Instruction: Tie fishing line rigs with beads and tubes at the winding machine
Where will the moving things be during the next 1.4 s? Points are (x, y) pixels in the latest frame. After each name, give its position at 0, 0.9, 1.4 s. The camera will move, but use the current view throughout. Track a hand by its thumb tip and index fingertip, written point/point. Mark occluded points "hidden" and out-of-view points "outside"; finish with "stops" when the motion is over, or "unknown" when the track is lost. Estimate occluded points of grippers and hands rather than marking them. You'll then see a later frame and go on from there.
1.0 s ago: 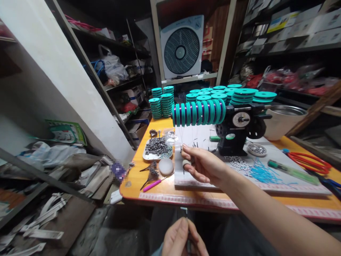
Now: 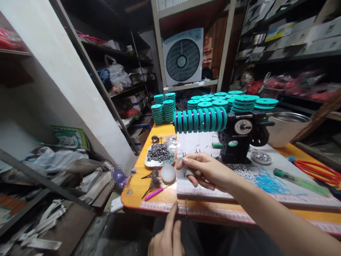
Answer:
fishing line rig with beads and tubes: (186, 209) (187, 195) (193, 217)
right hand: (180, 157)/(177, 168) (183, 151)/(185, 164) (184, 149)/(191, 162)

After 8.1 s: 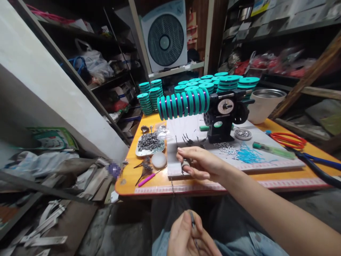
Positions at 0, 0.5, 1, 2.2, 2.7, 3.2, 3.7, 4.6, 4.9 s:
fishing line rig with beads and tubes: (192, 218) (196, 228) (182, 163) (181, 180) (184, 198) (185, 203) (185, 202) (177, 153) (182, 171)
right hand: (177, 149)/(181, 161) (178, 148)/(182, 161) (177, 146)/(175, 159) (173, 135)/(179, 144) (173, 135)/(179, 146) (173, 134)/(179, 145) (174, 133)/(180, 145) (176, 133)/(180, 144) (175, 132)/(180, 141)

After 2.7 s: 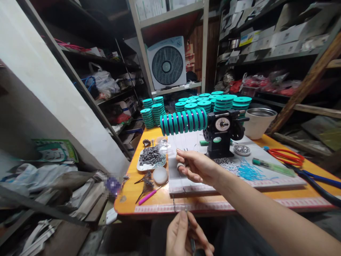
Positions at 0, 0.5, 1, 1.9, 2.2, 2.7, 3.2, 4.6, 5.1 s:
fishing line rig with beads and tubes: (188, 218) (189, 223) (189, 222) (180, 169) (185, 188) (192, 205) (186, 206) (185, 214) (182, 212)
right hand: (176, 150)/(182, 161) (176, 149)/(182, 161) (177, 148)/(182, 160) (179, 148)/(182, 159) (178, 147)/(183, 156) (178, 148)/(182, 157) (178, 184)/(178, 190) (185, 218)/(188, 223) (182, 160)/(177, 153)

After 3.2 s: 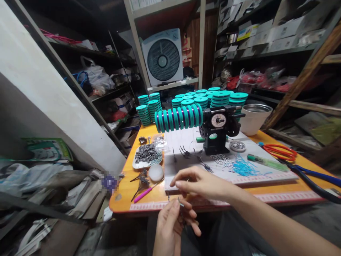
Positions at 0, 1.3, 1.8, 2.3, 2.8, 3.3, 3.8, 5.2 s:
fishing line rig with beads and tubes: (180, 204) (179, 212) (176, 210) (180, 200) stops
fishing line rig with beads and tubes: hidden hidden hidden (181, 156) (189, 184) (193, 228) (195, 241) (183, 190)
left hand: (181, 200)/(192, 206) (185, 222)/(197, 238) (178, 214)/(186, 210) (176, 209)/(171, 202) (187, 184)/(200, 201) (187, 211)/(202, 235) (192, 222)/(205, 252) (186, 189)/(198, 208)
right hand: (173, 182)/(172, 188) (179, 217)/(182, 221) (177, 158)/(173, 151) (175, 155)/(178, 167) (181, 160)/(185, 173) (180, 165)/(185, 177) (182, 164)/(185, 176) (176, 151)/(184, 164)

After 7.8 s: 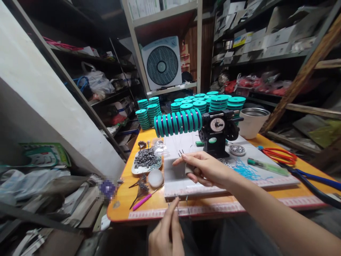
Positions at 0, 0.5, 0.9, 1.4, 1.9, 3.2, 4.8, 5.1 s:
fishing line rig with beads and tubes: (186, 195) (184, 176) (186, 193) (193, 214) (187, 210) (192, 231) (185, 205) (185, 205)
fishing line rig with beads and tubes: hidden hidden hidden hidden hidden hidden (188, 161) (193, 178)
left hand: (175, 206)/(176, 192) (185, 177)/(195, 187) (187, 196)/(195, 214) (191, 206)/(201, 211) (188, 206)/(195, 207) (190, 219)/(198, 225) unknown
right hand: (179, 154)/(172, 164) (179, 155)/(181, 166) (177, 156)/(181, 166) (180, 154)/(181, 164) (183, 209)/(187, 208) (190, 201)/(187, 208) (186, 156)/(187, 169) (191, 160)/(190, 175)

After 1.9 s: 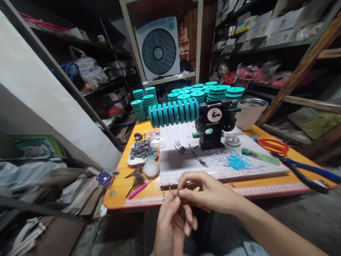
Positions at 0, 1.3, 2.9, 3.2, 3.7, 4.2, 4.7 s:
fishing line rig with beads and tubes: (180, 198) (183, 217) (177, 193) stops
fishing line rig with beads and tubes: hidden hidden (182, 151) (187, 167) (195, 213) (197, 231) (199, 236)
left hand: (181, 194)/(188, 195) (183, 206)/(190, 211) unknown
right hand: (176, 197)/(180, 197) (183, 190)/(180, 196) (180, 147)/(181, 160) (184, 150)/(183, 165) (182, 155)/(185, 167) stops

